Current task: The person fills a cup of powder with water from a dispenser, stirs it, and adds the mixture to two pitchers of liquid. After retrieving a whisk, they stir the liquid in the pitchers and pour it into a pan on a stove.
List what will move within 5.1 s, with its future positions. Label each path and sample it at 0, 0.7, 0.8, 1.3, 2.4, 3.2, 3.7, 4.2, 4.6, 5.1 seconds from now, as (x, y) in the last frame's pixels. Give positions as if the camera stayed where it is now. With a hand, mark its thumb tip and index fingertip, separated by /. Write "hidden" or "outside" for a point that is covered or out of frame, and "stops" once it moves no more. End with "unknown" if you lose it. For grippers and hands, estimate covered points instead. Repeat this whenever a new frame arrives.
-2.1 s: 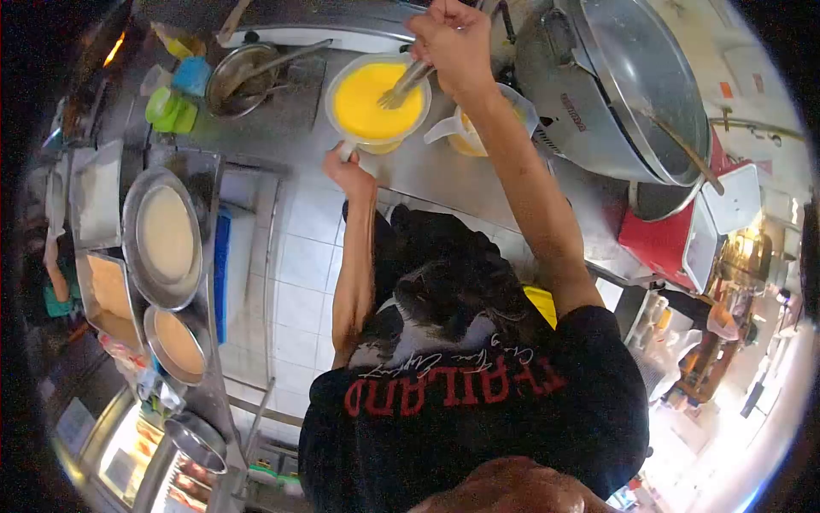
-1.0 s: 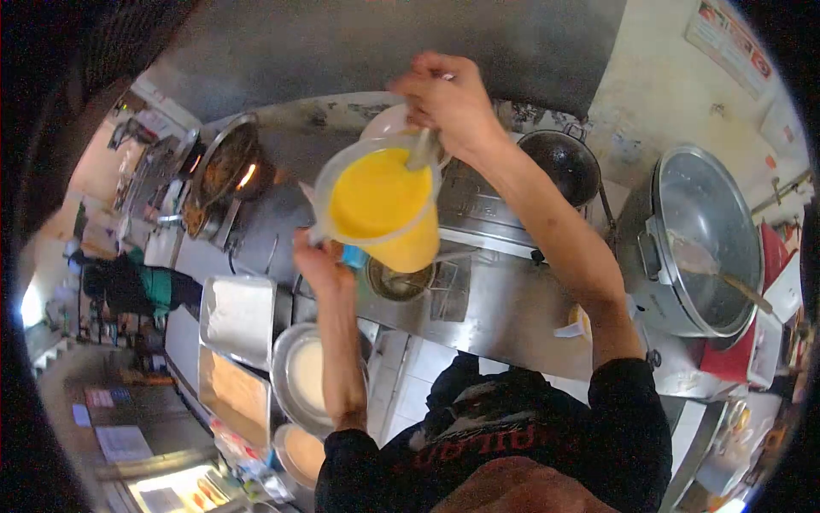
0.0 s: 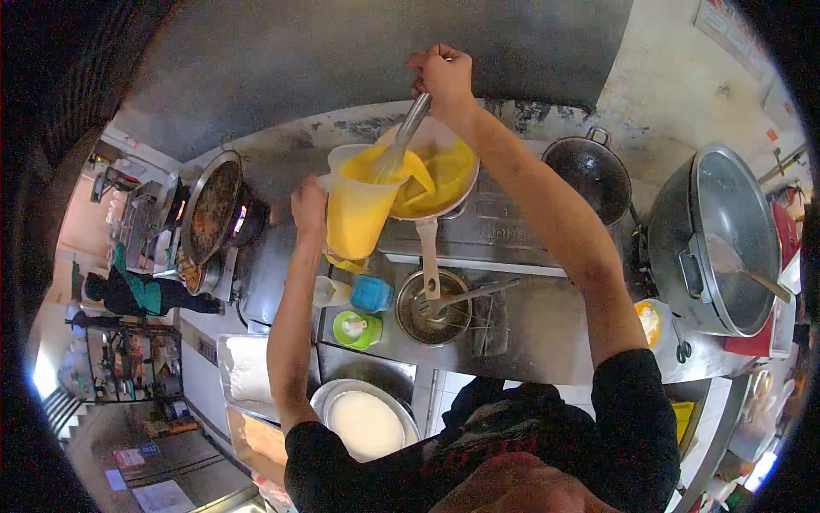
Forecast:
large translucent plastic pitcher: (361, 201) (359, 191) (362, 188) (362, 173) (361, 137) (366, 129) (371, 134) (393, 131) (374, 142) (386, 131)
metal wire whisk: (404, 135) (430, 121) (439, 120) (461, 145) (468, 148) (495, 140) (515, 137) (413, 168) (445, 158) (446, 150)
left hand: (312, 178)/(325, 188) (330, 147)/(329, 169) (334, 146)/(331, 167) (342, 133)/(331, 153) (352, 121)/(337, 133) (361, 128)/(348, 134) (350, 132)/(342, 140) (376, 143)/(370, 149) (371, 155)/(366, 160) (379, 150)/(376, 151)
right hand: (428, 45)/(417, 58) (472, 44)/(470, 56) (479, 49)/(477, 60) (471, 88)/(477, 100) (476, 95)/(484, 106) (522, 93)/(529, 109) (560, 108)/(568, 128) (419, 173)/(419, 174) (468, 160)/(458, 165) (476, 171)/(468, 164)

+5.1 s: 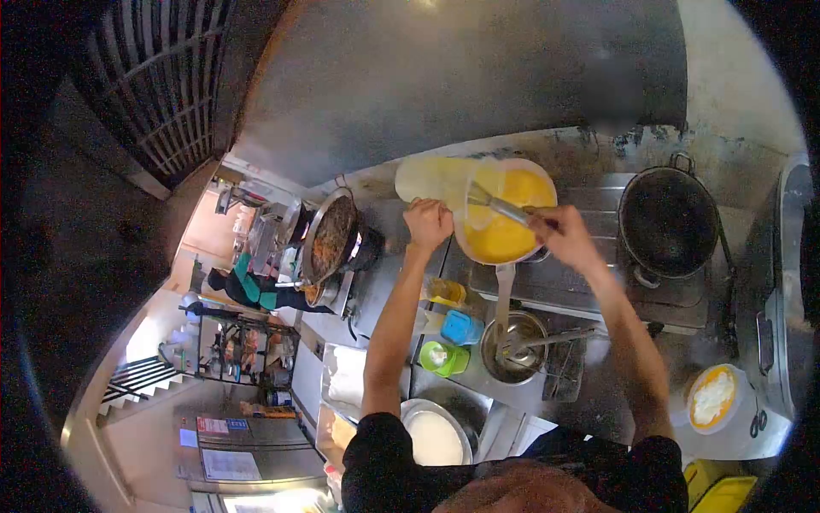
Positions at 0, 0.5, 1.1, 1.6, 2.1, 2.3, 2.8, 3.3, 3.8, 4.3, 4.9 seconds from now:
large translucent plastic pitcher: (448, 187) (456, 200) (445, 185) (453, 184) (444, 185) (444, 185) (438, 182) (458, 166) (450, 164) (461, 162) (453, 170)
metal wire whisk: (500, 205) (493, 204) (500, 195) (517, 204) (504, 227) (507, 227) (512, 226) (507, 179) (521, 175) (513, 174) (499, 212)
left hand: (443, 207)/(442, 207) (445, 209)/(444, 210) (443, 204)/(442, 207) (447, 205)/(444, 209) (436, 204)/(433, 207) (437, 201)/(431, 205) (429, 193)/(425, 200) (457, 192)/(453, 196) (453, 187)/(449, 192) (458, 185)/(451, 192) (453, 188)/(444, 196)
right hand: (529, 225)/(525, 217) (522, 216)/(511, 198) (534, 221)/(527, 206) (547, 231)/(542, 216) (539, 246)/(531, 228) (542, 252)/(533, 234) (553, 253)/(545, 234) (522, 193)/(513, 179) (547, 190)/(540, 175) (536, 191)/(530, 176) (523, 243)/(518, 221)

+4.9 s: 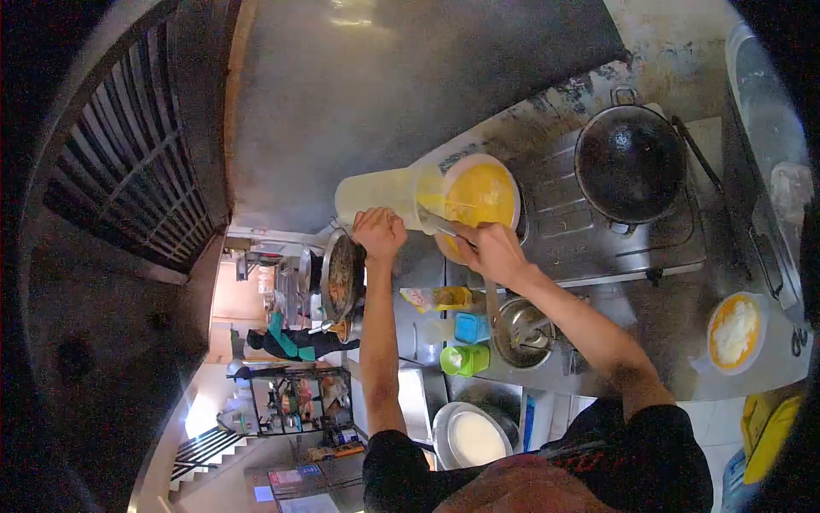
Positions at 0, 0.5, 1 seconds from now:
metal wire whisk: (438, 222) (449, 224) (455, 217)
left hand: (395, 214)/(391, 223) (382, 219)/(380, 228) (377, 219)/(374, 224)
right hand: (470, 242)/(459, 224) (478, 253)/(468, 232) (497, 238)/(482, 225)

